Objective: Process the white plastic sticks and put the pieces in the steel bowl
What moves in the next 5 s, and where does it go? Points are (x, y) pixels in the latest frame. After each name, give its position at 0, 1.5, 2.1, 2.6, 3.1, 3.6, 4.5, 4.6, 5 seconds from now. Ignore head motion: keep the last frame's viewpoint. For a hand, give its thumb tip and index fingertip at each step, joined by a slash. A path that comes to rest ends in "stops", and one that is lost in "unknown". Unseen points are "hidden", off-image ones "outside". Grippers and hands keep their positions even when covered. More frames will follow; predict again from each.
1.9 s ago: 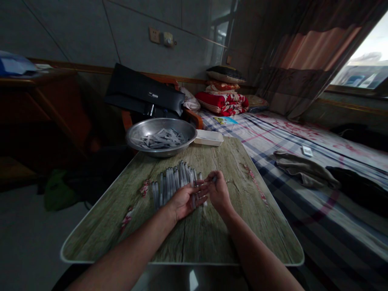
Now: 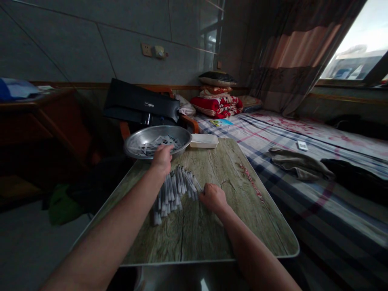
white plastic pen-like stick: (197, 186) (187, 182) (186, 183) (184, 183) (182, 184) (184, 182) (191, 194) (190, 201) (186, 188)
left hand: (176, 145)/(171, 143) (189, 179)/(190, 182) (188, 180)/(190, 183) (187, 180)/(189, 183) (186, 182)/(187, 184) (190, 182)/(187, 182) (195, 185)/(197, 185) (198, 189)/(199, 184) (193, 190)/(195, 183)
right hand: (204, 194)/(204, 194) (191, 190)/(187, 196) (194, 192)/(189, 192) (191, 191)/(183, 193) (191, 193)/(186, 188) (192, 191)/(186, 193) (202, 179)/(203, 188) (204, 177)/(204, 189) (203, 176)/(208, 190)

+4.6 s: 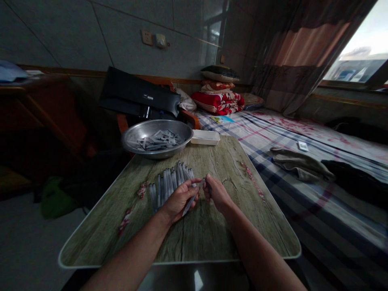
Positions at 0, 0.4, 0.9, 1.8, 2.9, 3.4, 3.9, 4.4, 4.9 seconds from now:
white plastic pen-like stick: (192, 199) (188, 186) (184, 181) (183, 180) (186, 180) (167, 178) (181, 182) (188, 195) (189, 198)
left hand: (200, 187)/(201, 182) (195, 188)/(197, 181) (192, 179)/(193, 179) (190, 178)/(191, 180) (189, 177)/(189, 179) (170, 174)/(172, 176) (190, 178)/(188, 178) (191, 183)/(194, 179) (191, 186)/(193, 182)
right hand: (207, 174)/(205, 187) (205, 174)/(210, 189) (203, 177)/(207, 188) (202, 178)/(205, 189) (202, 178)/(202, 185) (210, 179)/(212, 178) (203, 183)/(204, 181) (209, 179)/(205, 177) (197, 185)/(192, 186)

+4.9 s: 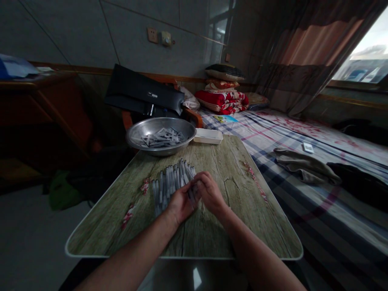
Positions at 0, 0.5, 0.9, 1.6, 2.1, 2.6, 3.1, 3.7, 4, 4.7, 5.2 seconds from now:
white plastic pen-like stick: (191, 195) (188, 207) (189, 182) hidden hidden hidden hidden hidden hidden hidden hidden
white plastic pen-like stick: hidden hidden hidden (198, 171) (195, 184) (189, 182) (185, 179) (188, 178) (186, 176) (188, 183) (187, 181)
left hand: (193, 183)/(195, 180) (195, 191)/(195, 186) (190, 175)/(187, 169) (201, 176)/(200, 171) (192, 173)/(195, 179) (190, 174)/(192, 179) (186, 172)/(188, 178) (192, 177)/(193, 179) (190, 176)/(192, 180) (185, 174)/(188, 179) (185, 173)/(185, 176)
right hand: (199, 182)/(194, 184) (196, 193)/(191, 189) (206, 186)/(200, 183) (200, 181)/(197, 181) (198, 189)/(193, 191) (192, 191)/(185, 188) (192, 191)/(187, 194) (195, 191)/(187, 180) (191, 188)/(184, 183) (191, 189)/(184, 184) (203, 185)/(202, 183)

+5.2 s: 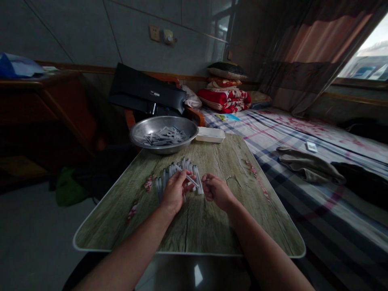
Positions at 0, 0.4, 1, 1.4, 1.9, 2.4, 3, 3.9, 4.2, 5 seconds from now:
right hand: (206, 183)/(204, 181) (204, 193)/(201, 183) (205, 195)/(201, 182) (198, 186)/(199, 187) (198, 186)/(199, 186) (198, 185)/(197, 185) (198, 186)/(197, 185) (199, 185)/(199, 187) (199, 185)/(197, 186) (200, 184)/(199, 189)

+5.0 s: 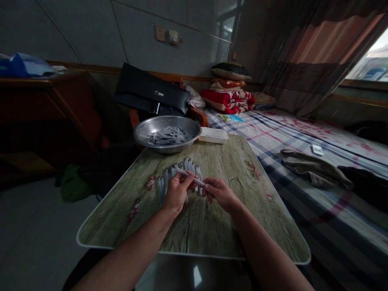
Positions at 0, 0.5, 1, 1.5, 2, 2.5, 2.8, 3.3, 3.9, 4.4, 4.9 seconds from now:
white plastic pen-like stick: (191, 177) (192, 178) (189, 176) (191, 192) (195, 177) (191, 176) stops
left hand: (195, 174)/(191, 174) (194, 174)/(191, 175) (190, 171)/(188, 173) (201, 185)/(201, 181) (199, 180)/(200, 175) (194, 174)/(196, 175) (194, 174)/(196, 176) (194, 173)/(196, 176) (195, 174)/(197, 177) stops
right hand: (203, 185)/(202, 189) (202, 184)/(201, 189) (201, 186)/(200, 187) (212, 174)/(210, 180) (212, 171)/(215, 185) (210, 177)/(209, 175) (208, 175)/(210, 185) (208, 176)/(210, 187) (208, 180)/(208, 180) (208, 178)/(207, 184) (207, 177)/(207, 188)

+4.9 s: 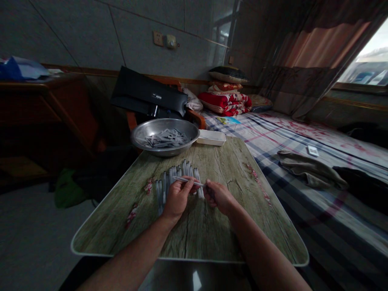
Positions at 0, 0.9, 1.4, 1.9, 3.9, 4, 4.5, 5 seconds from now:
white plastic pen-like stick: (190, 181) (172, 178) (181, 185) (185, 195) hidden hidden hidden hidden
left hand: (195, 178)/(197, 182) (172, 171)/(176, 174) (190, 179)/(188, 175) (188, 184)/(189, 183) unknown
right hand: (205, 179)/(206, 191) (201, 191)/(202, 197) (203, 185)/(202, 188) (212, 187)/(209, 184) (205, 191)/(201, 188) (205, 192)/(202, 188) (209, 192)/(208, 188) (210, 192)/(208, 189)

